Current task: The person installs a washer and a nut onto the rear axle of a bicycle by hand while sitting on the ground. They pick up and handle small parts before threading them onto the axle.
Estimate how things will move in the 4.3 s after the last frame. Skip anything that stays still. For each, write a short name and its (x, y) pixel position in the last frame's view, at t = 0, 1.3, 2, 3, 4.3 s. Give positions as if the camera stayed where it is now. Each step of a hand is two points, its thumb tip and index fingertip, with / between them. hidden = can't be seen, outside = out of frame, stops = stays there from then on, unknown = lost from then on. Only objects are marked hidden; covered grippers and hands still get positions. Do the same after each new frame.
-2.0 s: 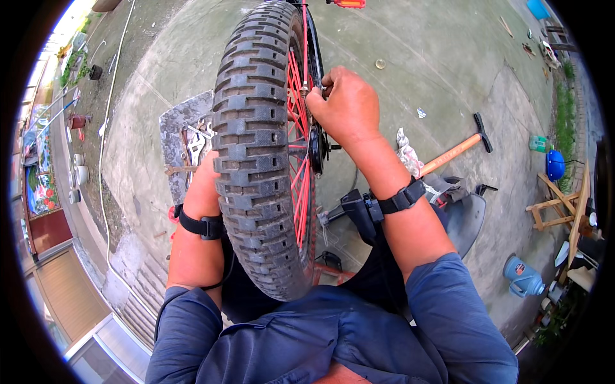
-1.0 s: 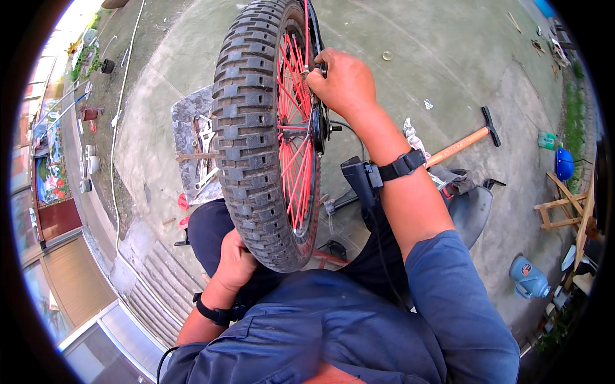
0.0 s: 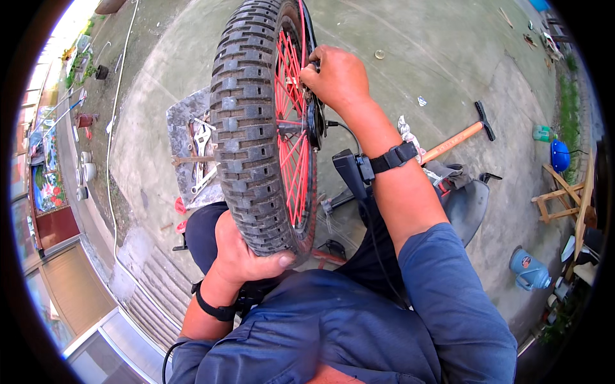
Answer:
left hand: (295, 260)/(287, 213) (257, 121)/(259, 103) (258, 110)/(259, 91) (258, 106)/(259, 85) (243, 97)/(250, 81)

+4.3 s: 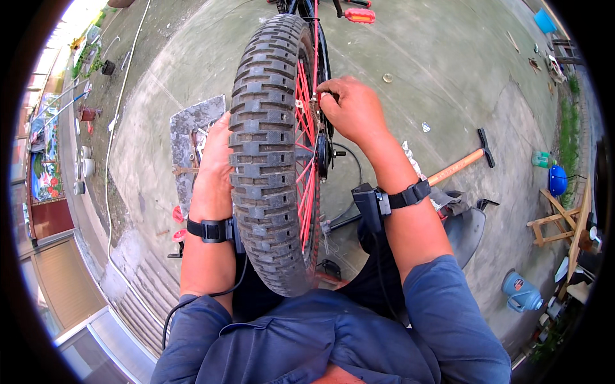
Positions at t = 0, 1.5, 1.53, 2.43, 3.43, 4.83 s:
left hand: (252, 120)/(259, 103) (231, 140)/(240, 120) (232, 145)/(241, 125) (244, 149)/(256, 140) (254, 152)/(264, 144) (267, 153)/(270, 142)
right hand: (327, 96)/(323, 89) (323, 96)/(323, 93) (324, 96)/(323, 93) (324, 100)/(325, 91) (322, 86)/(329, 88) (310, 83)/(312, 90)

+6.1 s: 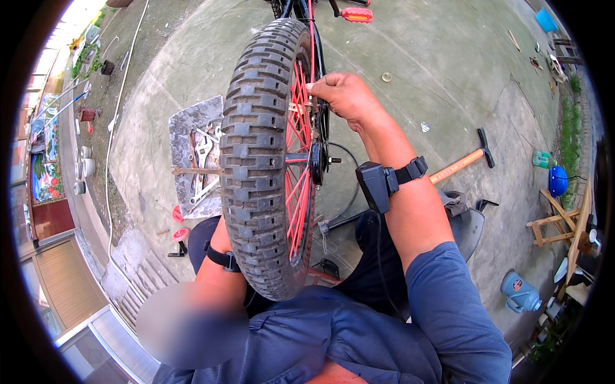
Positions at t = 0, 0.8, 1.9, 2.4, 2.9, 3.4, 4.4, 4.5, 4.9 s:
left hand: (264, 153)/(269, 149) (215, 214)/(255, 170) (237, 202)/(261, 160) (236, 203)/(262, 157) (235, 204)/(261, 156) (234, 201)/(264, 156) (236, 210)/(264, 156) (236, 211)/(266, 160) (237, 215)/(266, 167)
right hand: (306, 88)/(309, 94) (305, 89)/(310, 92) (311, 107)/(312, 94) (315, 106)/(313, 92) (314, 108)/(311, 92) (316, 107)/(315, 93) (310, 107)/(309, 96) (310, 107)/(308, 95) (304, 106)/(304, 103)

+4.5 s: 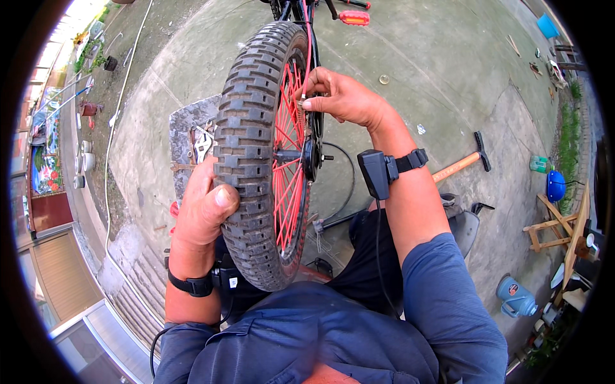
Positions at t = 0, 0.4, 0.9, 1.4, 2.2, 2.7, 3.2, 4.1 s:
left hand: (226, 193)/(259, 152) (226, 197)/(258, 159) (224, 197)/(259, 159) (215, 196)/(259, 159) (217, 130)/(244, 120) (281, 104)/(276, 108) (277, 104)/(272, 103) (192, 136)/(198, 122)
right hand: (304, 105)/(303, 93) (299, 104)/(299, 101) (298, 101)/(301, 102) (302, 104)/(303, 104) (319, 112)/(302, 100) (306, 114)/(305, 101) (307, 115)/(306, 103) (314, 111)/(314, 103)

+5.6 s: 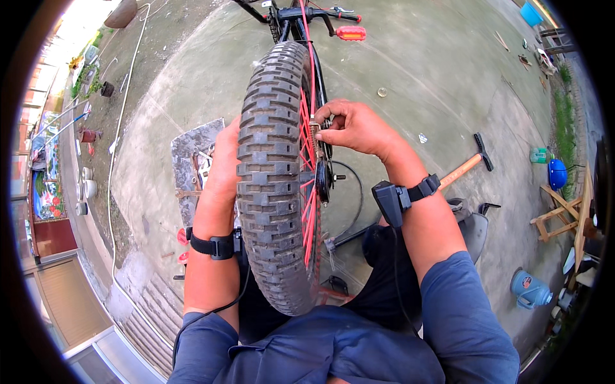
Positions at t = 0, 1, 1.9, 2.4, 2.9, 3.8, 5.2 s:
left hand: (274, 138)/(275, 122) (297, 139)/(305, 123) (301, 136)/(311, 121) (304, 134)/(304, 125) (306, 130)/(307, 122) (303, 129)/(308, 124) (283, 144)/(289, 136)
right hand: (319, 137)/(317, 124) (317, 139)/(316, 121) (333, 125)/(318, 112) (330, 126)/(319, 115) (330, 125)/(319, 115) (330, 124)/(318, 122) (318, 173)/(331, 120)

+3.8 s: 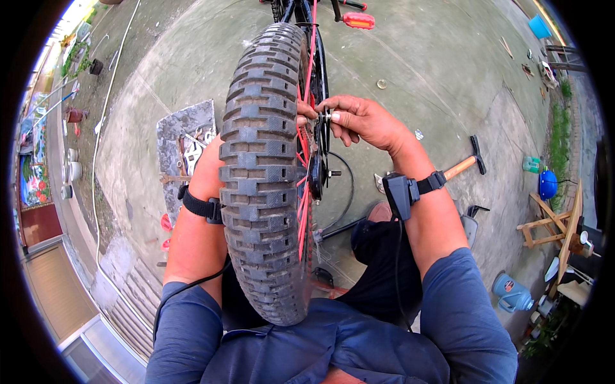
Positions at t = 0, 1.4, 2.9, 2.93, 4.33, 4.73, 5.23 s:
left hand: (302, 119)/(308, 114) (280, 134)/(287, 126) (259, 127)/(271, 115) (247, 115)/(259, 102) (288, 117)/(281, 103) (288, 115)/(278, 105) (289, 116)/(273, 106)
right hand: (332, 115)/(318, 112) (316, 167)/(335, 112) (312, 174)/(334, 112) (312, 175)/(333, 112) (294, 171)/(318, 109) stops

